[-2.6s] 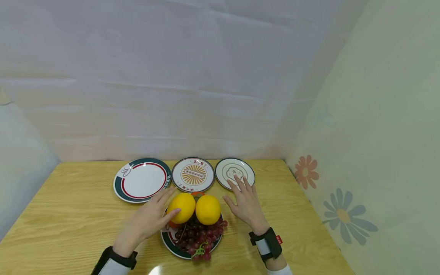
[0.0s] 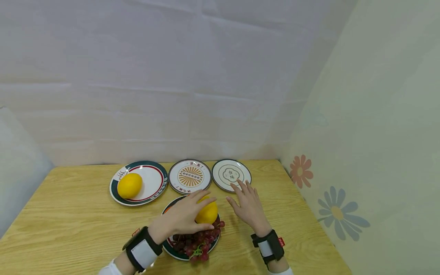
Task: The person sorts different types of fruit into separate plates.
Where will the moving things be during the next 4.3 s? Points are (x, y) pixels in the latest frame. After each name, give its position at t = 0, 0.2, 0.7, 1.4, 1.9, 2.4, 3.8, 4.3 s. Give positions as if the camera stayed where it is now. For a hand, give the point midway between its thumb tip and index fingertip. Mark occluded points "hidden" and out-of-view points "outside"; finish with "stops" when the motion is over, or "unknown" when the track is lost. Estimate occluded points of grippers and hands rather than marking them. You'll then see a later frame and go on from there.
yellow lemon: (206, 210) (207, 210) (200, 202) (150, 184) stops
orange persimmon: hidden hidden hidden (194, 203) (194, 203) (194, 203) (194, 197) (199, 179)
left hand: (218, 213) (218, 218) (208, 206) (158, 186) (160, 187) (161, 185) (168, 204) (166, 204)

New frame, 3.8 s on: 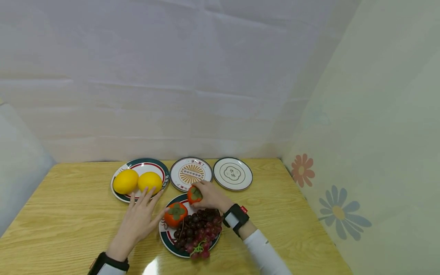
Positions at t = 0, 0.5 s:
orange persimmon: (195, 195) (200, 177)
right hand: (196, 195) (202, 176)

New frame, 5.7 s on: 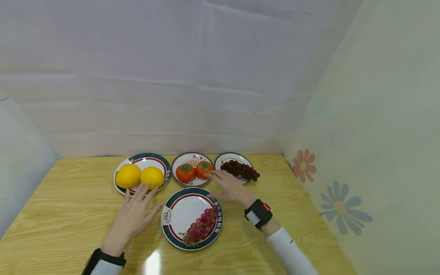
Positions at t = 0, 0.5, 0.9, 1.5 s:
red grape bunch: (201, 227) (199, 230) (203, 218) (231, 171)
right hand: (211, 186) (200, 235) (205, 220) (236, 173)

